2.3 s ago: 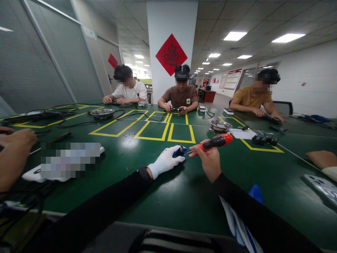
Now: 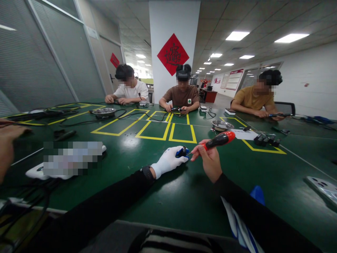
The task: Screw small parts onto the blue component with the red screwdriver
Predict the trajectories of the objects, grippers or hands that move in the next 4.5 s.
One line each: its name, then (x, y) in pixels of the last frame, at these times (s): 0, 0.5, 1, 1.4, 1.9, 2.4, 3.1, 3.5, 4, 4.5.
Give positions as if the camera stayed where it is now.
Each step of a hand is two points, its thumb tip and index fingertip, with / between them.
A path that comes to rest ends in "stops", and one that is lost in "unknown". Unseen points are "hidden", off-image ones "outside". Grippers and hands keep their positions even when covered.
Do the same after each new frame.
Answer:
red and black screwdriver: (215, 142) (213, 148) (209, 143) (215, 142) (215, 143) (216, 140) (212, 146) (214, 146) (213, 145) (208, 138)
right hand: (201, 145)/(201, 144) (196, 148)/(195, 150) (198, 150)/(194, 146) (201, 144)/(202, 141) (199, 146)/(200, 143) (202, 143)/(206, 139) (197, 150)/(193, 153) (198, 151)/(194, 151) (198, 150)/(195, 151) (200, 145)/(199, 140)

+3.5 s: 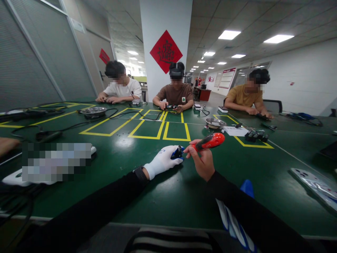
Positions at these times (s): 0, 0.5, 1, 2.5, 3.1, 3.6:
red and black screwdriver: (206, 143) (205, 142) (201, 135) (219, 138) (214, 138) (209, 138)
small black component: (177, 153) (178, 152) (177, 152) (178, 154) (171, 144) (137, 132)
left hand: (183, 160)/(182, 154) (183, 158)/(182, 153) (183, 158)/(180, 157) (181, 163)/(181, 150) (178, 149)/(175, 143) (136, 126)/(138, 128)
right hand: (192, 148)/(188, 149) (191, 148)/(188, 149) (193, 143)/(192, 138) (215, 137)/(211, 138) (210, 137)/(206, 139) (205, 137)/(202, 140)

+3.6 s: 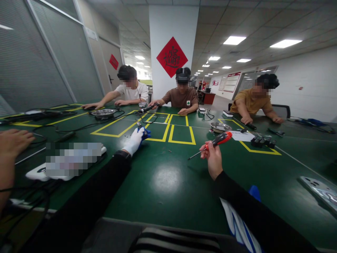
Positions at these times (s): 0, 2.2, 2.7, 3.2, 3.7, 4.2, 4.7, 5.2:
red and black screwdriver: (215, 143) (213, 143) (213, 143) (213, 143) (212, 143) (190, 167) (201, 172) (201, 172)
small black component: (144, 134) hidden hidden hidden (130, 128) (177, 144) (186, 157) (188, 164)
left hand: (144, 128)/(146, 130) (131, 133)/(133, 130) unknown
right hand: (211, 142)/(208, 144) (207, 142)/(205, 144) (207, 142)/(205, 144) (207, 142)/(205, 145) (206, 143)/(203, 144) (194, 162)/(186, 162) (188, 155)/(186, 153) (188, 156)/(195, 162)

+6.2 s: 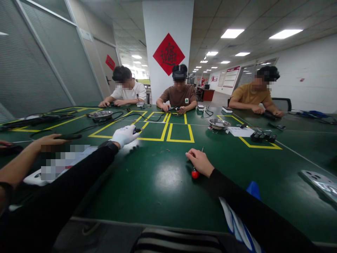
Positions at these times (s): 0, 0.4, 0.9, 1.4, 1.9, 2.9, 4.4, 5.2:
red and black screwdriver: (196, 170) (196, 170) (196, 170) (196, 170) (196, 170) (197, 168) hidden (190, 151)
small black component: (136, 131) (138, 129) (142, 127) (185, 148) (188, 152) (188, 151) (183, 158) (183, 158)
left hand: (140, 134)/(134, 132) (125, 134)/(127, 132) (145, 129)/(143, 125) (189, 151)/(186, 147) (190, 156)/(190, 150) (186, 158)/(186, 153) (171, 146)/(166, 145) (171, 147)/(166, 145)
right hand: (187, 153)/(189, 159) (187, 154)/(188, 159) (188, 154)/(189, 159) (190, 155)/(190, 158) (194, 155)/(194, 152) (201, 161)/(193, 165) unknown

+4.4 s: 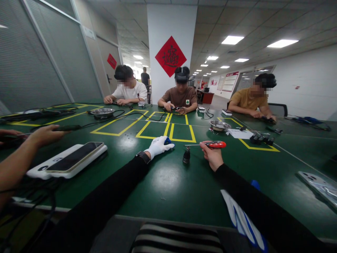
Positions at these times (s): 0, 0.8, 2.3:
left hand: (174, 145)/(169, 144) (174, 146)/(169, 144) (175, 141)/(177, 144)

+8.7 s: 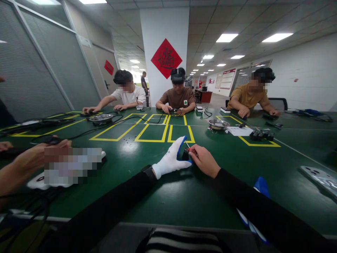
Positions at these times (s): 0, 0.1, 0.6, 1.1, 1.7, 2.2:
red and black screwdriver: (190, 150) (190, 150) (190, 150) (190, 150) (193, 155) (198, 143)
left hand: (191, 163)/(185, 137) (191, 165)/(190, 144) (188, 161)/(187, 156) (188, 163)/(188, 154) (191, 163)/(191, 148) (189, 158)/(188, 156)
right hand: (192, 153)/(191, 155) (190, 154)/(191, 156) (188, 156)/(189, 158) (189, 159)/(189, 161) (193, 151)/(192, 148) (200, 144)/(201, 144)

